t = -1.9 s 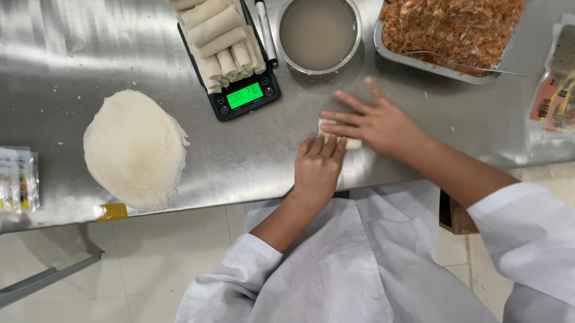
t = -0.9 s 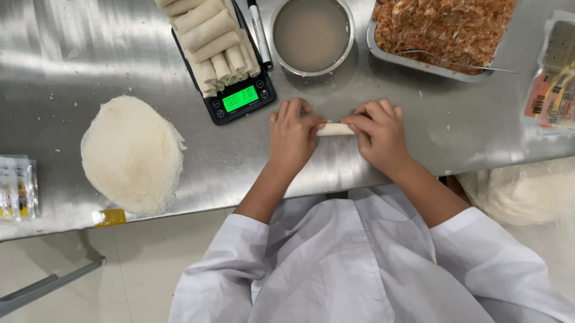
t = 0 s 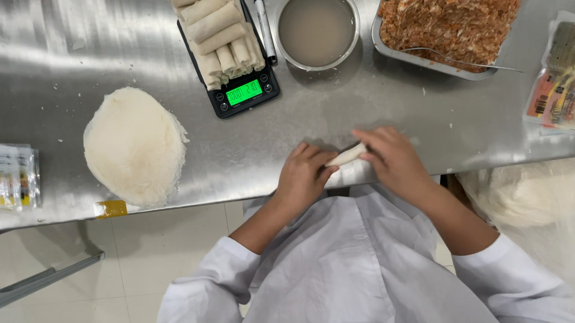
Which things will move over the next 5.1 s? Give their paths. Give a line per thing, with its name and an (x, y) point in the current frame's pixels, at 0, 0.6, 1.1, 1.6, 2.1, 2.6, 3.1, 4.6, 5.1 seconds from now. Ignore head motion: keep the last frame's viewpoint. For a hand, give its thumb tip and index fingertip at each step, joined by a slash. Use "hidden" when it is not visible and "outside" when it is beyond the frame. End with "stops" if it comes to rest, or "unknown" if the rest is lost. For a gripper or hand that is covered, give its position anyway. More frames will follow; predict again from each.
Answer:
spring roll: (346, 155) (300, 118) outside stops
stack of round wrappers: (135, 146) (135, 146) (135, 146) (129, 151) (118, 146) (323, 151) (347, 126) (183, 164) (183, 164)
single wrapper made into a spring roll: hidden hidden hidden hidden hidden hidden hidden (327, 197) (326, 151)
left hand: (338, 169)/(336, 153) (307, 159)/(313, 144) (312, 175)/(322, 168) (165, 148)/(155, 146) (141, 154)/(140, 157) (265, 143)/(287, 138) (312, 173)/(310, 157) (299, 209)/(288, 160) (324, 140)/(316, 111)
right hand: (360, 153)/(353, 138) (302, 129)/(298, 88) (204, 1)/outside (302, 127)/(291, 118) (313, 170)/(302, 163) (365, 134)/(362, 125) (335, 180)/(335, 167) (341, 212)/(340, 209) (496, 65)/(501, 57)

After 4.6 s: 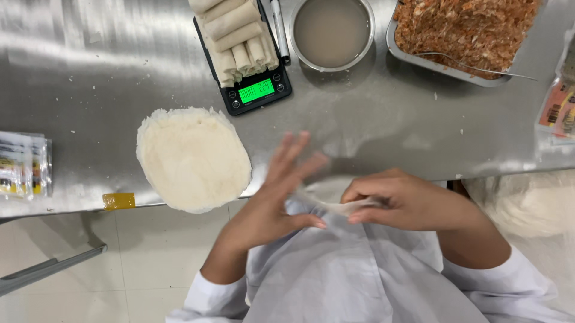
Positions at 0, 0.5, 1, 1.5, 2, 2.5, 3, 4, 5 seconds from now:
single wrapper made into a spring roll: (337, 197) (335, 152) (336, 145) (338, 144) (338, 144) (338, 144) (335, 136) (351, 129) (345, 131)
metal fork: (474, 68) (474, 68) (478, 64) (468, 61) (387, 162) (406, 153) (470, 57) stops
left hand: (309, 207)/(301, 159) (334, 141)/(328, 112) (388, 149)/(372, 107) (368, 176)/(360, 147) (344, 182)/(358, 195) (345, 179)/(354, 183) (351, 164)/(348, 157) (329, 162)/(337, 151) (335, 154)/(352, 147)
right hand: (351, 212)/(350, 209) (511, 73)/(516, 66) (508, 66)/(500, 66) (495, 64)/(476, 58) (403, 161)/(397, 158) (416, 143)/(418, 140) (364, 160)/(357, 157) (348, 156)/(335, 157) (358, 156)/(351, 152)

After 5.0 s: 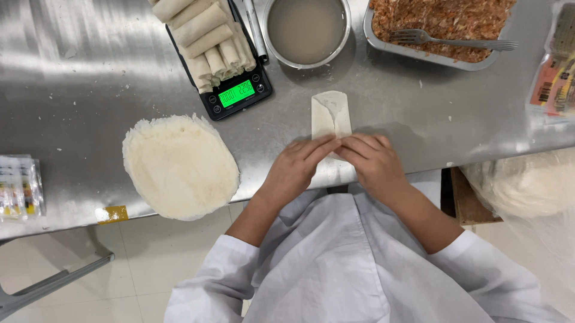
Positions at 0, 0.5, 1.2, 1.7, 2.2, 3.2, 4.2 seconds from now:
single wrapper made into a spring roll: (331, 127) (332, 124) (333, 140) (332, 138) (335, 133) stops
left hand: (321, 153)/(337, 144) (318, 132)/(329, 132) (319, 150)/(324, 142) (335, 162)/(340, 147) (331, 148)/(335, 139) (332, 144)/(337, 136) (320, 138)/(323, 129)
right hand: (344, 153)/(338, 149) (343, 128)/(342, 127) (346, 144)/(344, 141) (344, 141)/(338, 137) (340, 95)/(334, 82) (344, 122)/(316, 114) (346, 137)/(343, 129)

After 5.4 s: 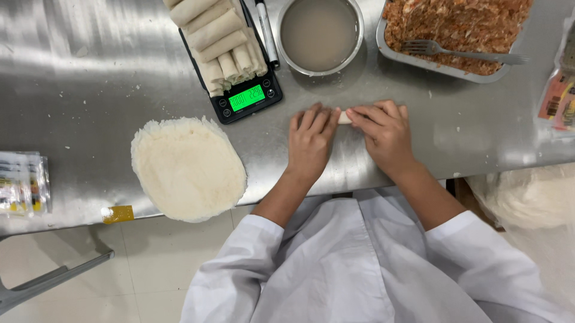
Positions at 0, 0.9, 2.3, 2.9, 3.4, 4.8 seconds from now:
single wrapper made into a spring roll: (344, 118) (312, 142) (220, 44) stops
printed plastic bag: (560, 81) (560, 81) outside (349, 182) (322, 189) (260, 148)
left hand: (335, 123)/(339, 113) (315, 152)/(311, 136) (334, 165)/(341, 155) (344, 180)/(351, 176) (326, 197)/(325, 183) (293, 177)/(271, 116)
right hand: (355, 120)/(347, 114) (345, 163)/(344, 148) outside (364, 179)/(364, 166) (386, 209)/(335, 197) (348, 98)/(337, 87)

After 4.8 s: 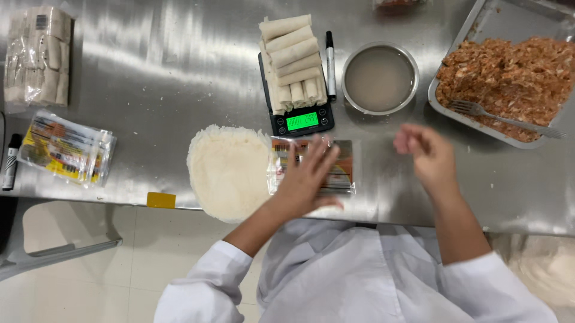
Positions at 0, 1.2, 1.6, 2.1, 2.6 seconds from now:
bunch of spring rolls: (292, 49) (319, 61) (424, 174) (432, 163) (433, 161)
left hand: (339, 198)/(335, 142) (312, 35)/(290, 13) (444, 155)/(448, 133) (427, 174)/(400, 139) (413, 203)/(407, 175)
right hand: (401, 139)/(392, 128) (340, 39)/(342, 25) (444, 176)/(451, 165) (442, 174)/(458, 152) (428, 209)/(433, 189)

